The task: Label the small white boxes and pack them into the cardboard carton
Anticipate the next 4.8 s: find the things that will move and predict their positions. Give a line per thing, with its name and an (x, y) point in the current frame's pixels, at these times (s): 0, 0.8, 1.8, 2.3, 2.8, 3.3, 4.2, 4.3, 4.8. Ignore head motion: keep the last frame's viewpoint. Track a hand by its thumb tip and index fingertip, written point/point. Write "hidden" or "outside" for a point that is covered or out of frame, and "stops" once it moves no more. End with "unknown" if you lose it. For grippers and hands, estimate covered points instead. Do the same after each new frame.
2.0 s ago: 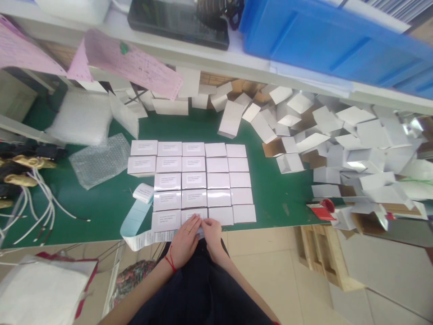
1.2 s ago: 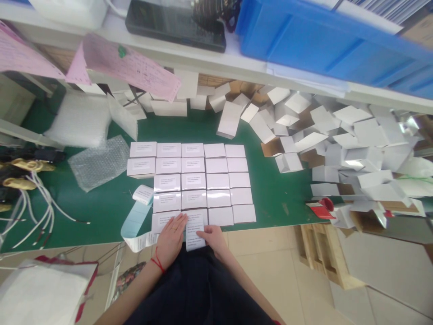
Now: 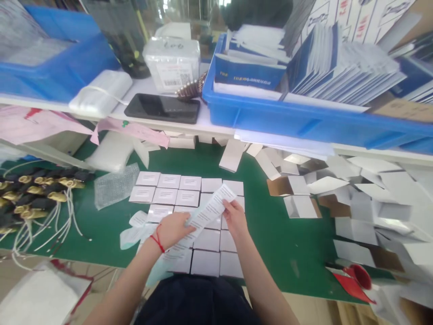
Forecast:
long strip of white labels on light blue backing: (196, 221) (200, 227) (196, 230) (196, 230) (196, 230) (198, 226) (208, 232) stops
left hand: (193, 224)/(189, 223) (213, 184)/(209, 191) (212, 192)/(216, 184) (214, 192)/(216, 185) (216, 192)/(220, 182) (209, 189)/(208, 183) (213, 201)/(212, 207) (213, 201)/(210, 208) (210, 203)/(214, 199)
right hand: (222, 201)/(222, 197) (217, 186)/(218, 189) (216, 182)/(215, 189) (216, 183)/(215, 188) (218, 185)/(215, 189) (215, 188)/(215, 193) (216, 202)/(216, 206) (216, 200)/(215, 203) (217, 198)/(215, 205)

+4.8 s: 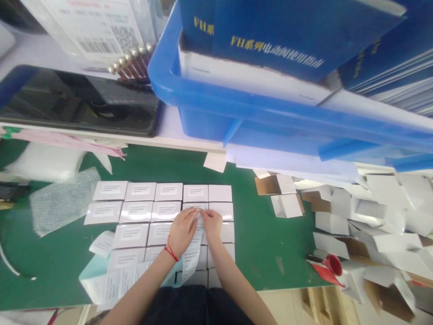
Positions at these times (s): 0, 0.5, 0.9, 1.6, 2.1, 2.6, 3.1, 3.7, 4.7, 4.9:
long strip of white labels on light blue backing: (191, 257) (192, 261) (193, 261) (192, 259) (135, 290) (133, 289) (133, 288) (126, 287) stops
left hand: (194, 219)/(199, 213) (196, 223)/(203, 214) (196, 222)/(204, 213) (186, 221)/(192, 212) (198, 251)/(198, 250) (196, 242)/(193, 247) (194, 246)/(201, 240) (190, 246)/(201, 238) (193, 245)/(206, 236) (186, 245)/(198, 235)
right hand: (202, 209)/(201, 216) (203, 211)/(201, 218) (204, 213)/(201, 219) (197, 224)/(197, 228) (199, 247)/(197, 243) (202, 237)/(201, 239) (203, 233)/(200, 240) (203, 233)/(200, 240) (204, 235)/(201, 244) (201, 237)/(201, 247)

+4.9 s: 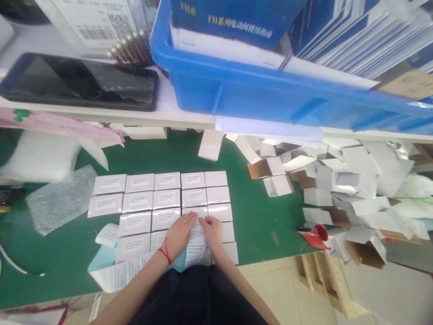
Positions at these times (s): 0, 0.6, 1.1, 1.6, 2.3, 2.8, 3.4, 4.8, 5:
long strip of white labels on light blue backing: (135, 268) (138, 278) (139, 278) (139, 279) (141, 278) (141, 278) (144, 288) (136, 301) (137, 302)
left hand: (188, 227)/(199, 217) (199, 247)/(197, 247) (198, 243)/(191, 255) (197, 251)/(203, 242) (197, 252)/(206, 239) (188, 250)/(200, 238) (194, 263)/(194, 258) (191, 275)/(185, 284) (192, 281)/(192, 279)
right hand: (202, 219)/(202, 228) (199, 247)/(197, 242) (203, 240)/(201, 242) (203, 235)/(202, 242) (205, 238)/(202, 245) (202, 238)/(203, 247) (197, 279)/(194, 269) (202, 269)/(202, 269) (203, 266)/(203, 269)

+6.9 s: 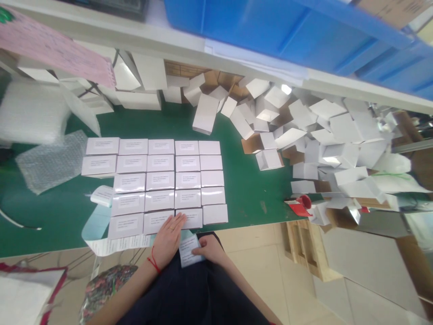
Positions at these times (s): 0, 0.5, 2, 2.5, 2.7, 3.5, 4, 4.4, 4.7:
long strip of white labels on light blue backing: (132, 243) (151, 239) (159, 238) (160, 238) (159, 237) (167, 236) (161, 234) (155, 233) (154, 232)
left hand: (177, 231)/(188, 219) (211, 223)/(207, 228) (219, 225)/(225, 217) (221, 225)/(229, 214) (220, 224)/(229, 213) (214, 213)/(213, 211) (217, 200)/(210, 209) (211, 194)/(207, 202) (216, 202)/(219, 197)
right hand: (192, 251)/(200, 251) (213, 225)/(213, 223) (223, 214)/(221, 218) (224, 215)/(221, 218) (225, 215)/(221, 218) (228, 223)/(229, 224) (221, 199)/(220, 203) (219, 195)/(218, 197) (219, 194)/(218, 199)

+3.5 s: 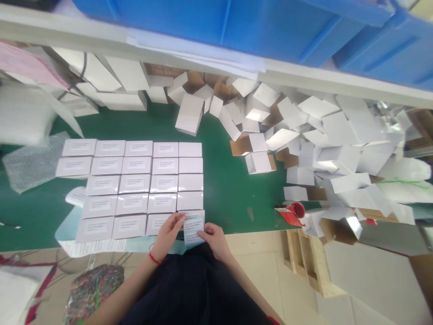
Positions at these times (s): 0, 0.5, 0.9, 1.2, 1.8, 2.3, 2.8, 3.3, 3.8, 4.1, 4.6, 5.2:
long strip of white labels on light blue backing: (124, 246) (120, 246) (116, 246) (116, 246) (117, 245) (117, 245) (115, 245) (114, 245) (109, 245) stops
left hand: (183, 221)/(185, 219) (188, 208)/(181, 217) (184, 200)/(180, 209) (188, 209)/(192, 203) (193, 210)/(199, 200) (182, 208)/(190, 198) (185, 197)/(178, 204) (187, 184)/(180, 196) (186, 185)/(187, 185) (190, 191)/(197, 182) (192, 189)/(200, 180) (177, 191)/(187, 180)
right hand: (197, 233)/(199, 234) (193, 207)/(194, 210) (196, 201)/(196, 203) (196, 200)/(196, 205) (197, 201)/(195, 207) (192, 209)/(193, 213) (190, 199)/(189, 199) (194, 187)/(194, 188) (196, 181)/(196, 186) (198, 183)/(195, 187) (199, 183)/(195, 189) (195, 184)/(195, 190)

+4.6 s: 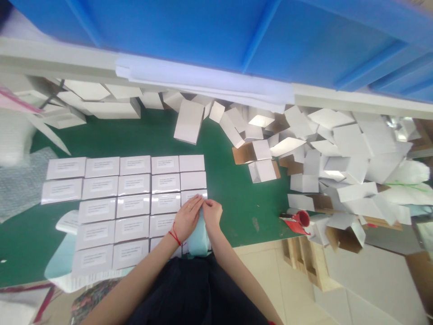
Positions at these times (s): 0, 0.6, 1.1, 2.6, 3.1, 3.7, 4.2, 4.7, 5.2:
long strip of white labels on light blue backing: (110, 274) (108, 276) (118, 276) (80, 311) (88, 308) (105, 301) (156, 241) (163, 238) (127, 265)
left hand: (197, 210)/(206, 199) (181, 211)/(191, 199) (179, 219)/(184, 215) unknown
right hand: (204, 201)/(200, 206) (199, 202)/(200, 208) (210, 222)/(208, 219) unknown

